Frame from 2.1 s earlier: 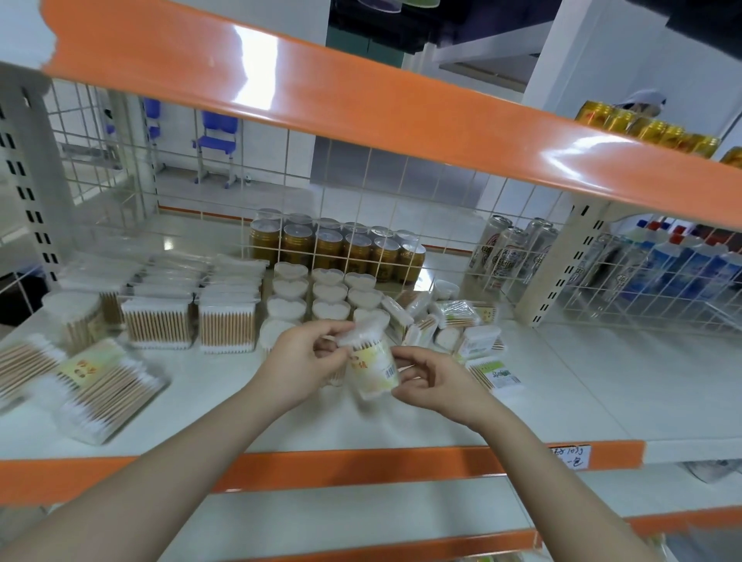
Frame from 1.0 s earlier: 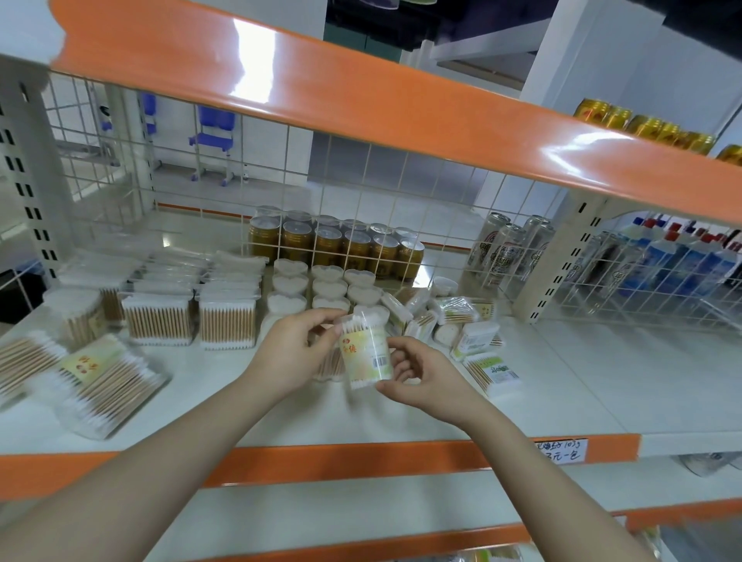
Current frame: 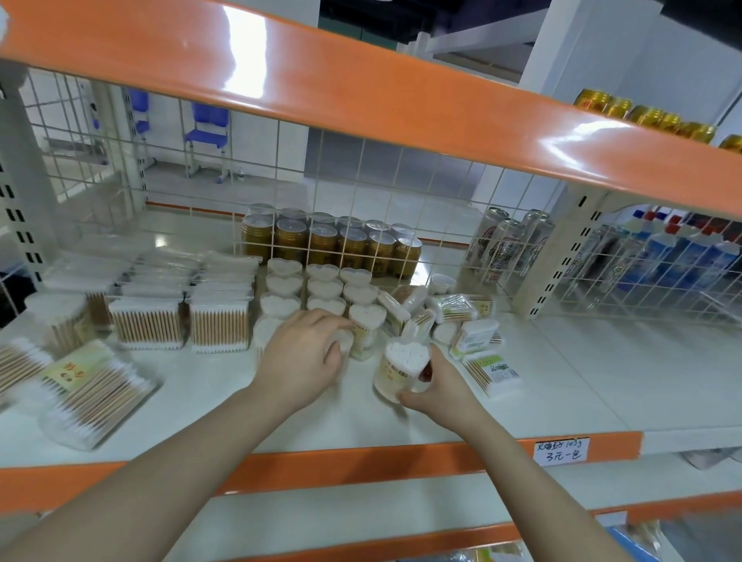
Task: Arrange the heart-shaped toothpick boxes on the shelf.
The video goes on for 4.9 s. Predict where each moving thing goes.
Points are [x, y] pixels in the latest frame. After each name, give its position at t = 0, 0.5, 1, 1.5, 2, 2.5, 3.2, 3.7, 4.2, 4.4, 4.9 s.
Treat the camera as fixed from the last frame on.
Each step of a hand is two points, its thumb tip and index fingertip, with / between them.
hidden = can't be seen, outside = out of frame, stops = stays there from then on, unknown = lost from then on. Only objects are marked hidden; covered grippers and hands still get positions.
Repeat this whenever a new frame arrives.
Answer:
heart-shaped clear box with yellow label: [400, 371] [401, 375] [402, 379] [398, 375] [376, 358] [368, 354] [383, 344] stops
left hand: [333, 343]/[348, 324] [332, 360]/[336, 369] [330, 356]/[334, 360] [328, 357]/[334, 359] [323, 369]/[332, 362] [332, 354]/[330, 361] [369, 365]/[370, 364] [431, 357]/[427, 361] [449, 355]/[449, 340] [447, 357]/[447, 341] [443, 367]/[443, 346]
right hand: [395, 390]/[406, 356] [399, 395]/[407, 364] [407, 391]/[417, 337] [407, 384]/[407, 353] [385, 368]/[388, 347] [376, 362]/[379, 339] [438, 370]/[439, 335] [497, 354]/[495, 326] [497, 336]/[488, 308] [497, 337]/[481, 313] [500, 336]/[487, 318]

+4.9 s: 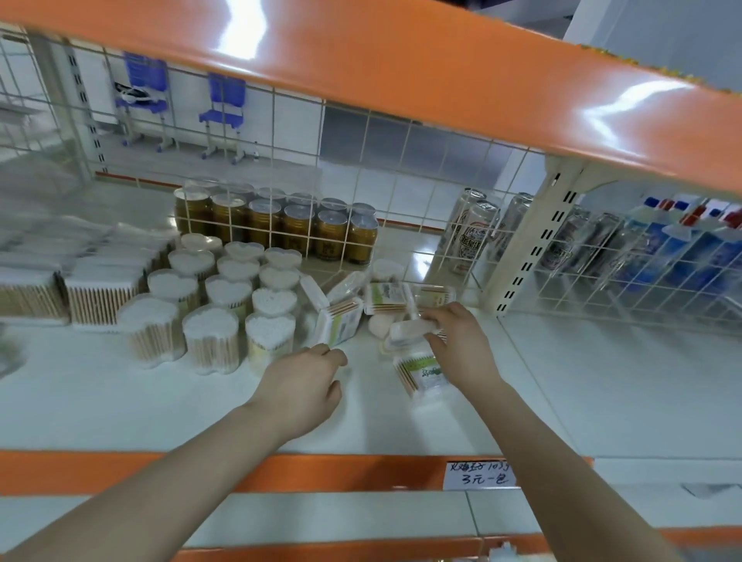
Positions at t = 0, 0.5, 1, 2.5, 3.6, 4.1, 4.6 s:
cotton swab packet with green label: [413, 333] [385, 331] [355, 332] [328, 347] [235, 406] [75, 396] [49, 331]
left hand: [343, 365]/[354, 340] [341, 375]/[330, 351] [332, 354]/[338, 343] [293, 313]/[301, 297] [220, 386]/[225, 360] [55, 370]/[74, 341] [35, 360]/[50, 330]
right hand: [431, 333]/[420, 311] [413, 330]/[408, 307] [386, 341]/[389, 301] [342, 368]/[347, 338] [328, 335]/[317, 317] [246, 298]/[233, 277] [161, 290]/[152, 265]

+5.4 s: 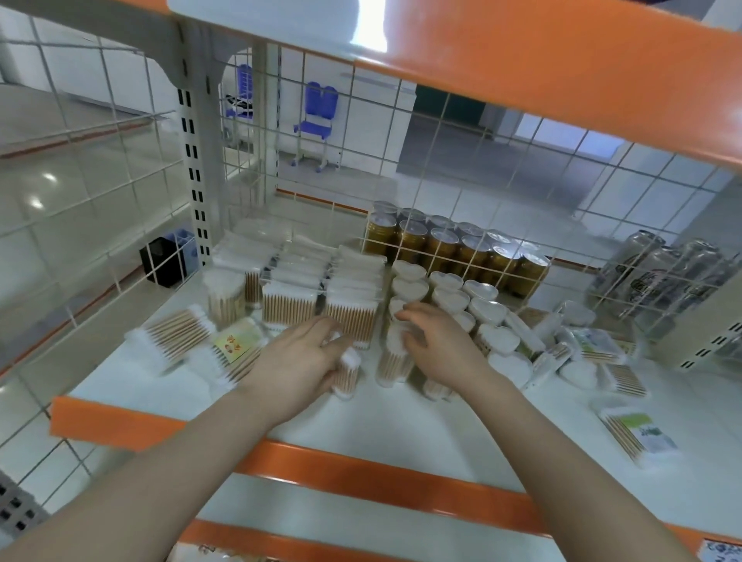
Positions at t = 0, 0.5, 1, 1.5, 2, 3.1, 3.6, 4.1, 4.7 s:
cotton swab packet with green label: [344, 370] [353, 343] [359, 333] [358, 343] [360, 345] [359, 335] [360, 335] [350, 333] [350, 333]
left hand: [319, 400]/[338, 358] [309, 367]/[332, 330] [319, 355]/[339, 319] [314, 376]/[334, 336] [326, 349]/[344, 327] [316, 360]/[339, 315] [323, 363]/[338, 321] [299, 367]/[298, 357] [186, 391]/[192, 370]
right hand: [404, 327]/[393, 304] [403, 324]/[397, 311] [402, 325]/[398, 315] [408, 319]/[396, 294] [412, 336]/[401, 313] [405, 323]/[395, 306] [408, 320]/[397, 300] [374, 321]/[363, 302] [282, 367]/[264, 331]

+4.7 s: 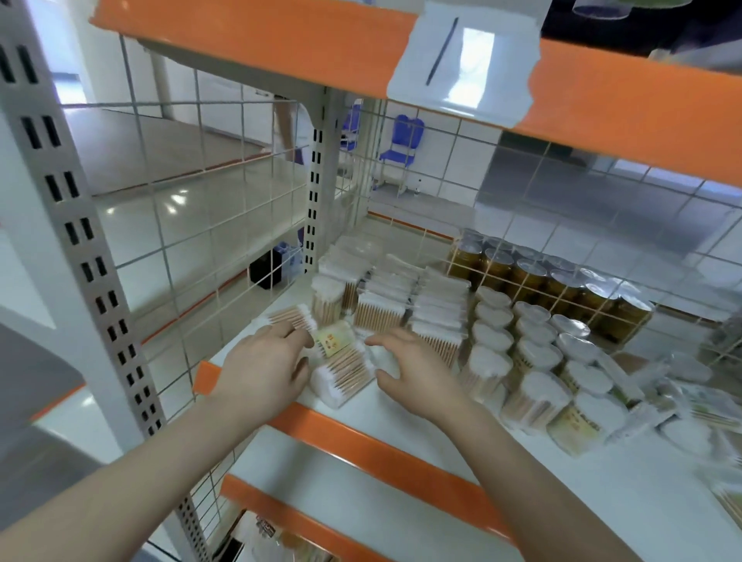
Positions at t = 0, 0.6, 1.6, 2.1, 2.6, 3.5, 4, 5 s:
heart-shaped clear box with yellow label: [345, 375] [351, 381] [462, 447] [556, 484] [622, 499] [668, 493] [657, 491] [684, 492]
left hand: [297, 373]/[303, 356] [306, 367]/[314, 347] [413, 408]/[420, 384] [503, 490]/[511, 432] [565, 548]/[588, 483] [592, 481]/[590, 454] [586, 482]/[587, 453] [691, 538]/[637, 469]
right hand: [374, 366]/[362, 333] [371, 380]/[344, 343] [479, 451]/[465, 406] [580, 470]/[572, 449] [658, 479]/[652, 482] [685, 519]/[660, 470] [679, 526]/[672, 468] [708, 447]/[696, 452]

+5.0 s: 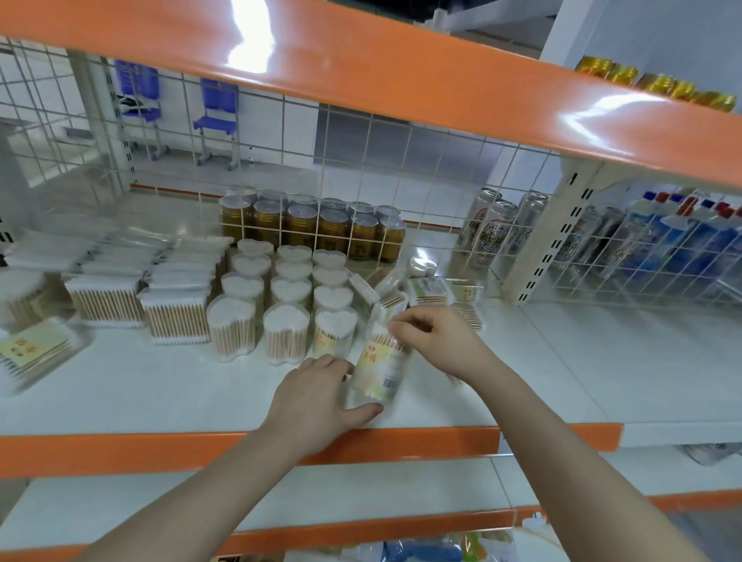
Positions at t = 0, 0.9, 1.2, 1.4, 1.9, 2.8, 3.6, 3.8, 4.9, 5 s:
heart-shaped clear box with yellow label: [380, 364] [361, 350] [393, 328] [414, 283] [387, 238] [397, 268] [422, 263] [425, 268] [439, 265] [431, 265]
clear flat cotton swab packet: [363, 292] [363, 292] [363, 292] [363, 292] [363, 292] [363, 292] [363, 292] [371, 299] [419, 346] [412, 348]
left hand: [384, 396]/[359, 359] [377, 382]/[342, 350] [363, 358]/[350, 331] [334, 318]/[333, 314] [328, 275]/[330, 259] [333, 280]/[334, 262] [361, 282]/[357, 258] [383, 297]/[373, 265] [428, 332]/[422, 311] [417, 311]/[414, 299]
right hand: [387, 322]/[385, 330] [372, 317]/[371, 313] [402, 301]/[395, 285] [427, 256]/[423, 245] [399, 233]/[402, 218] [394, 265]/[396, 252] [420, 256]/[429, 238] [424, 262]/[432, 243] [436, 257]/[446, 250] [429, 258]/[438, 246]

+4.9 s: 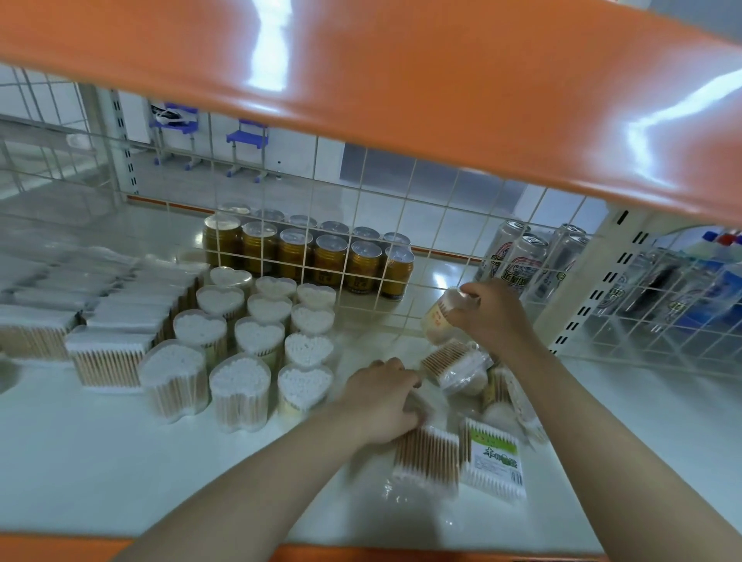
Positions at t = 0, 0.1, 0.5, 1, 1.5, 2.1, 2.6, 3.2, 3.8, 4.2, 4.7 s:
heart-shaped clear box with yellow label: [446, 316] [437, 314] [385, 326] [373, 333] [356, 317] stops
heart-shaped clear box of sticks: [512, 350] [512, 350] [512, 350] [512, 350] [512, 350] [512, 350] [512, 350] [513, 359] [511, 347] [504, 342] [483, 329]
left hand: [424, 405]/[420, 372] [412, 377]/[411, 358] [331, 324]/[333, 309] [330, 330]/[331, 311] [330, 330]/[329, 313] [331, 332]/[330, 314] [358, 348]/[359, 337] [410, 394]/[416, 366] [420, 383]/[426, 357] [419, 380]/[424, 360] [417, 367]/[417, 343]
right hand: [443, 306]/[457, 296] [434, 306]/[447, 290] [381, 311]/[391, 291] [372, 329]/[373, 304] [352, 313]/[360, 304] [356, 315]/[357, 296] [434, 334]/[424, 318] [509, 363]/[503, 345] [503, 338]/[504, 339] [499, 326]/[508, 320] [481, 297]/[485, 295]

